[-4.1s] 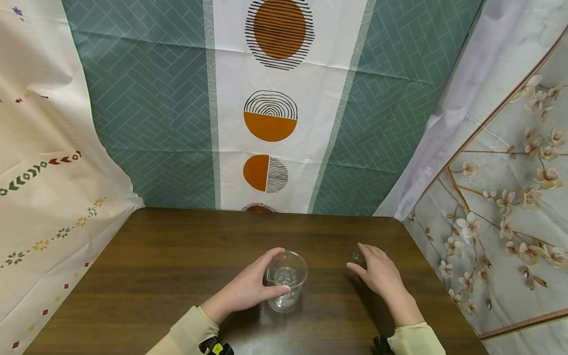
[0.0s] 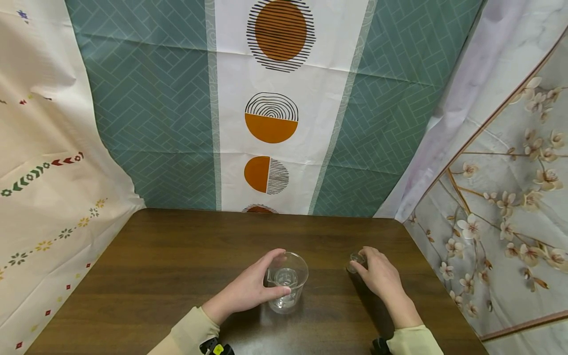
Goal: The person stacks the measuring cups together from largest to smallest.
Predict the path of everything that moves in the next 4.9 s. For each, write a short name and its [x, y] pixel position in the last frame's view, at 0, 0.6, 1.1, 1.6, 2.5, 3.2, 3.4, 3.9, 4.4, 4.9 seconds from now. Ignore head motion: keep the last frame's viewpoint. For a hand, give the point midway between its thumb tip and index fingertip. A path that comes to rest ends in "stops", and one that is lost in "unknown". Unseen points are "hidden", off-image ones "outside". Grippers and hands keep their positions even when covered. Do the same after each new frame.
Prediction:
small clear measuring cup: [357, 262] [355, 262] [352, 262] [351, 263] [346, 264] [341, 264] [340, 264] [337, 264] [333, 264] [330, 263]

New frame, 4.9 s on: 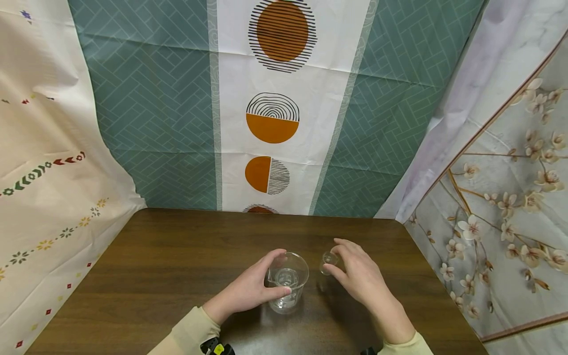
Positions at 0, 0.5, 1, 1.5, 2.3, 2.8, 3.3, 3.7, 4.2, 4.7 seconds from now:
small clear measuring cup: [330, 263] [327, 261] [324, 258] [321, 255] [316, 253] [310, 253] [305, 253] [301, 254] [297, 256] [293, 261]
right hand: [326, 263] [324, 260] [321, 257] [317, 254] [312, 253] [306, 252] [300, 254] [297, 254] [294, 257] [289, 260]

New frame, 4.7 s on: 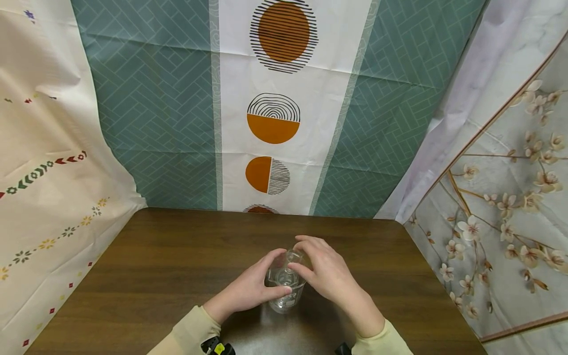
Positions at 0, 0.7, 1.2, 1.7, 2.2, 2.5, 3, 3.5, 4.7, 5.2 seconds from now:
small clear measuring cup: [294, 260] [292, 266] [291, 269] [291, 270] stops
right hand: [290, 260] [286, 266] [285, 271] [284, 273] [284, 275] [285, 276] stops

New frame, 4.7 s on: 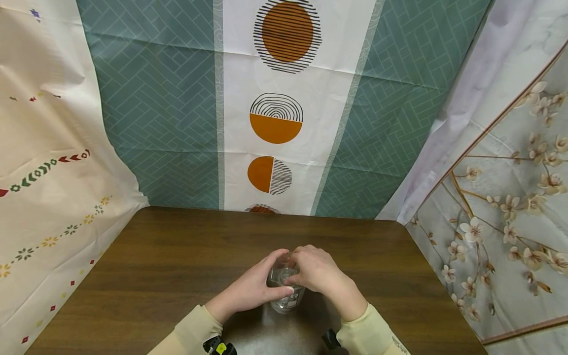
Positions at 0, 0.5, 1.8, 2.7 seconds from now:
right hand: [286, 280] [285, 280] [287, 272] [291, 269]

